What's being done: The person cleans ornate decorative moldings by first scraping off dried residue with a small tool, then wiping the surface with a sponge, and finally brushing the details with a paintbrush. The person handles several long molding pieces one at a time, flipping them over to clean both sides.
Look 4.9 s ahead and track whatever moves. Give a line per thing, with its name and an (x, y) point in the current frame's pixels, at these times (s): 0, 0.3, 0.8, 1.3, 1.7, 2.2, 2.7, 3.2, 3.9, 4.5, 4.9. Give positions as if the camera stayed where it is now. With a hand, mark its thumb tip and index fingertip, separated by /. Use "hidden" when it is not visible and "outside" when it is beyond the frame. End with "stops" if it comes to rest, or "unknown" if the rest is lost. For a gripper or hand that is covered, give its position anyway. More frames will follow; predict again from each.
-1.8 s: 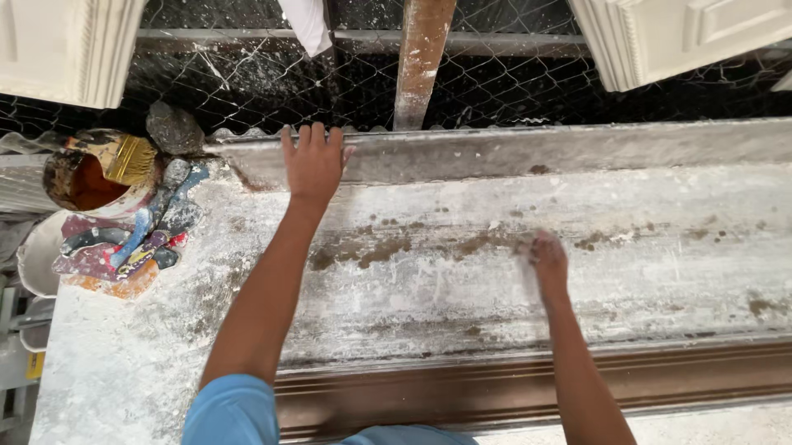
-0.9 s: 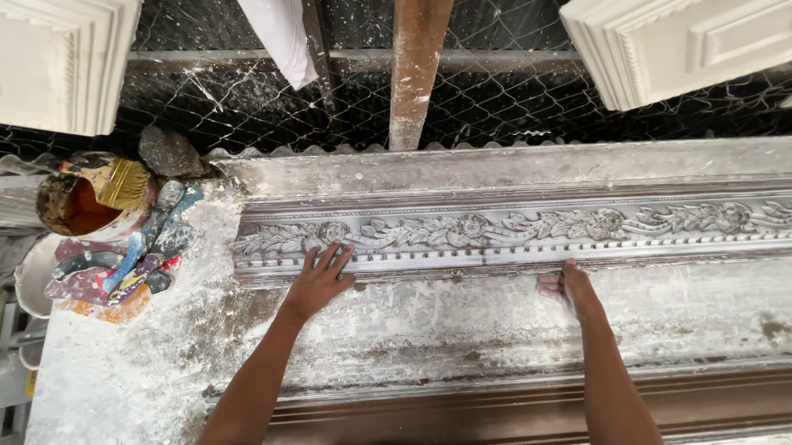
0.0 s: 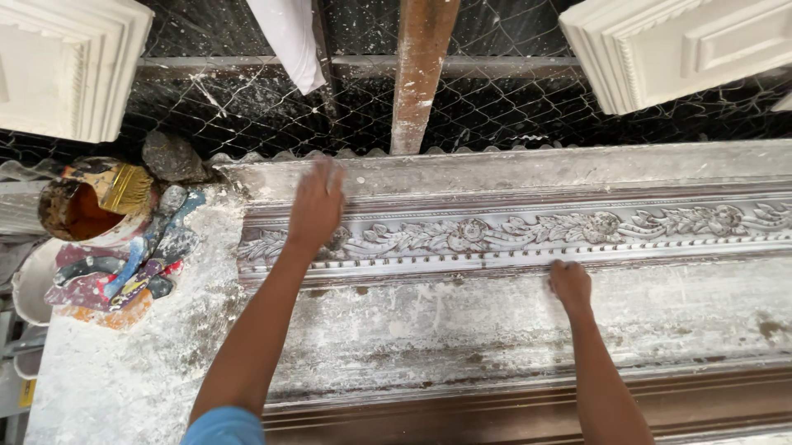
wide silver floral molding with grey back: (514, 231) (514, 231) (514, 231) (514, 231) (514, 231) (514, 231) (557, 232) (587, 238) (610, 180) (541, 164) (503, 170)
brown molding with scroll pattern: (514, 169) (529, 173) (535, 261) (603, 333) (607, 349) (597, 336) (545, 314) (648, 305) stops
left hand: (344, 198)/(343, 170) (339, 187)/(332, 171) (345, 319)/(349, 320) (333, 355)/(332, 352) (318, 360)/(313, 358) (316, 361)/(316, 346) (265, 273)/(234, 257) (236, 250)/(226, 249) (302, 199)/(299, 166) (301, 167)/(300, 158) (277, 259)/(252, 235)
right hand: (555, 259)/(550, 278) (552, 249)/(541, 257) (681, 253)/(658, 253) (611, 331)/(594, 335) (621, 336)/(610, 333) (605, 317)/(585, 337) (588, 294)/(586, 306) (583, 261)/(563, 263) (600, 142)/(592, 160) (599, 131)/(589, 144) (546, 260)/(544, 259)

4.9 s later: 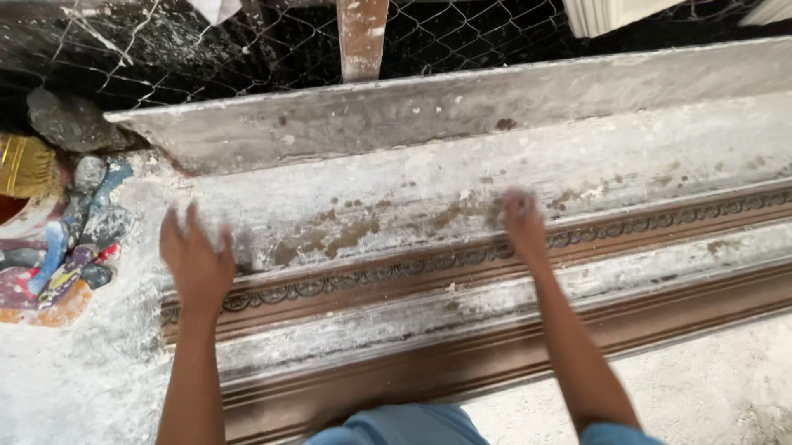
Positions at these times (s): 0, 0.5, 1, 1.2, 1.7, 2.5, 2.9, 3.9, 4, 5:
brown molding with scroll pattern: (489, 257) (480, 251) (451, 254) (440, 263) (468, 255) (501, 220) (534, 233) (504, 245) (506, 243) (466, 247)
left hand: (225, 228)/(191, 204) (193, 294)/(163, 298) (205, 295)/(177, 291) (207, 298)/(187, 289) (200, 304)/(194, 293) (370, 291)/(367, 287) (269, 314)/(297, 275) (256, 319)/(262, 286) (260, 316)/(268, 283) (181, 279)/(160, 282)
right hand: (513, 199)/(510, 198) (443, 269)/(469, 264) (423, 272)/(425, 272) (344, 295)/(340, 289) (444, 278)/(442, 274) (412, 196)/(452, 207) (426, 249)/(461, 247) (486, 256)/(483, 252) (491, 251)/(486, 252) (482, 247)/(506, 250)

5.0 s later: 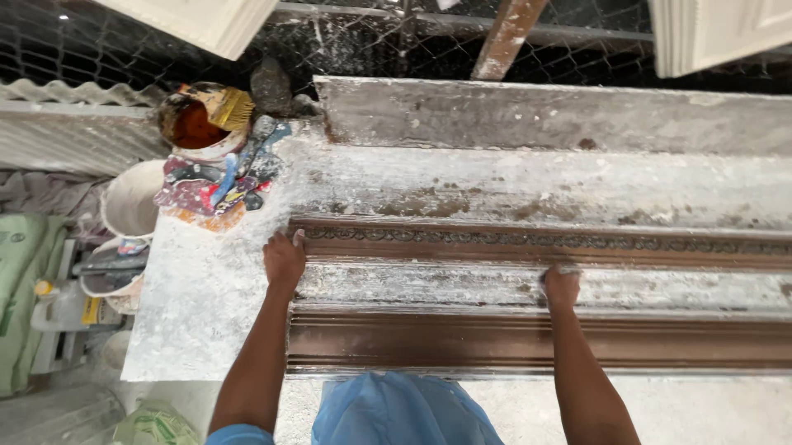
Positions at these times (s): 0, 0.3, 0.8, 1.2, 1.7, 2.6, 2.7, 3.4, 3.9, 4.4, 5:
brown molding with scroll pattern: (544, 244) (540, 244) (493, 244) (465, 247) stops
paintbrush with yellow bristles: (217, 105) (217, 105) (217, 105) (217, 105) (217, 105) (220, 109) (215, 107) (184, 99) (177, 113) (254, 214) (409, 339)
left hand: (302, 229)/(283, 231) (318, 233)/(296, 235) (313, 235)/(311, 233) (208, 274)/(197, 249) (176, 267)/(155, 241) (225, 105)/(223, 107) (222, 113)/(216, 105) (190, 112)/(187, 93) (187, 126)/(180, 113) (245, 218)/(246, 206) (402, 353)/(415, 353)
right hand: (552, 254)/(573, 262) (564, 253)/(582, 261) (524, 242)/(533, 241) (279, 256)/(281, 271) (185, 242)/(176, 248) (300, 274)/(302, 275) (296, 273)/(296, 274) (300, 272)/(295, 274) (298, 274)/(294, 275) (389, 341)/(386, 333) (463, 434)/(462, 416)

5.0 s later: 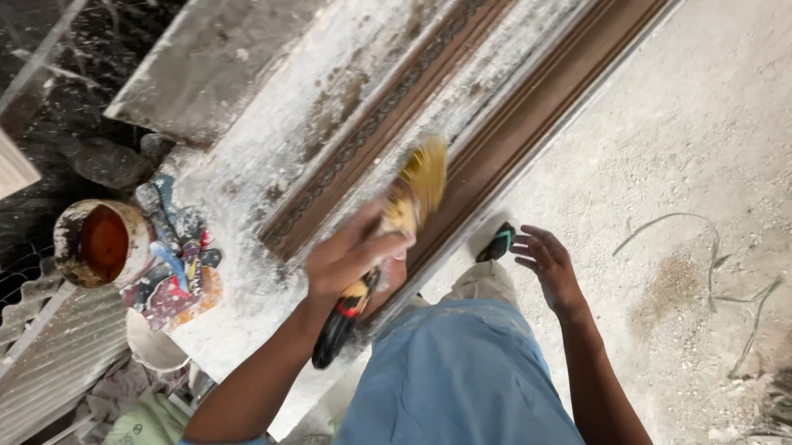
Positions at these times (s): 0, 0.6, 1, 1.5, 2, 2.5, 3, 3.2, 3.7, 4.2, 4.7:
paintbrush with yellow bristles: (394, 229) outside outside outside outside outside outside outside outside outside outside
left hand: (403, 244)/(408, 233) outside outside outside outside outside outside outside outside outside outside
right hand: (532, 241)/(521, 230) (710, 101)/(683, 95) outside outside outside outside outside outside outside outside outside

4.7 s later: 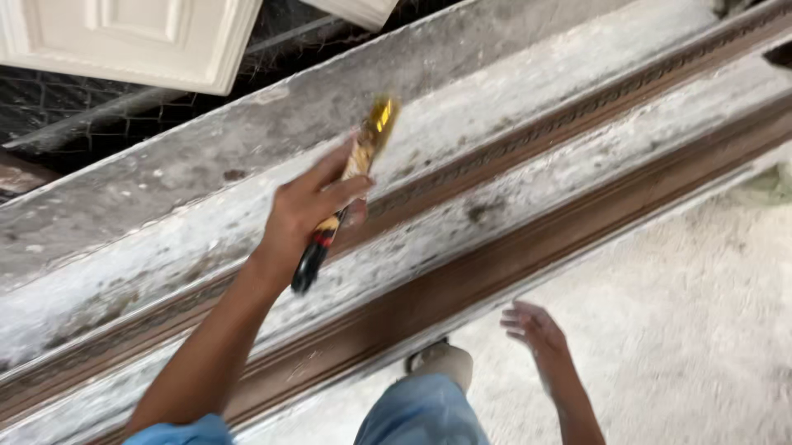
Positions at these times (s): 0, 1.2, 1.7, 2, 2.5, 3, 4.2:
paintbrush with yellow bristles: (355, 173) outside outside outside outside outside (387, 344)
left hand: (353, 198)/(362, 181) outside outside outside outside outside (381, 362)/(374, 343)
right hand: (524, 311)/(513, 298) (215, 438)/(219, 421) outside outside outside outside outside/(362, 437)

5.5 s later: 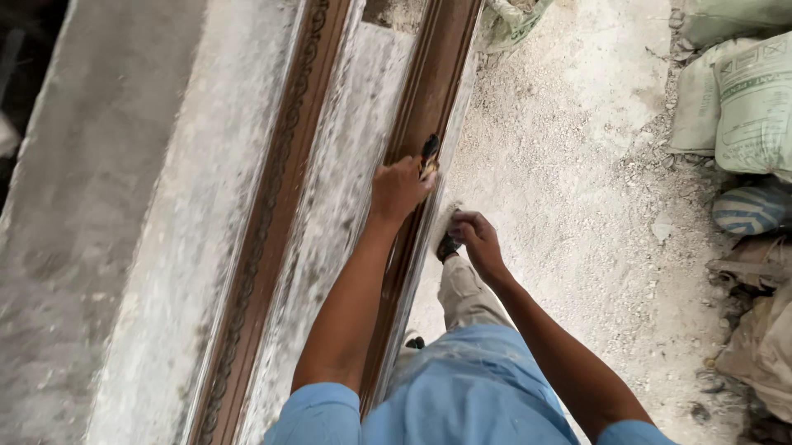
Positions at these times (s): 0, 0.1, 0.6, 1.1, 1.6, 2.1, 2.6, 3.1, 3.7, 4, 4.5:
paintbrush with yellow bristles: (428, 161) (436, 132) (463, 37) outside (420, 38) (382, 168) (338, 341) outside outside outside outside
left hand: (435, 175)/(417, 165) (444, 143)/(425, 138) (470, 47)/(459, 34) outside (428, 32)/(419, 30) (394, 168)/(376, 154) (346, 345)/(333, 330) outside outside outside outside
right hand: (462, 223)/(454, 217) (463, 191)/(457, 182) (459, 110)/(460, 99) (453, 114)/(457, 105) (452, 100)/(454, 94) (465, 154)/(456, 159) (424, 346)/(416, 335) outside outside outside outside

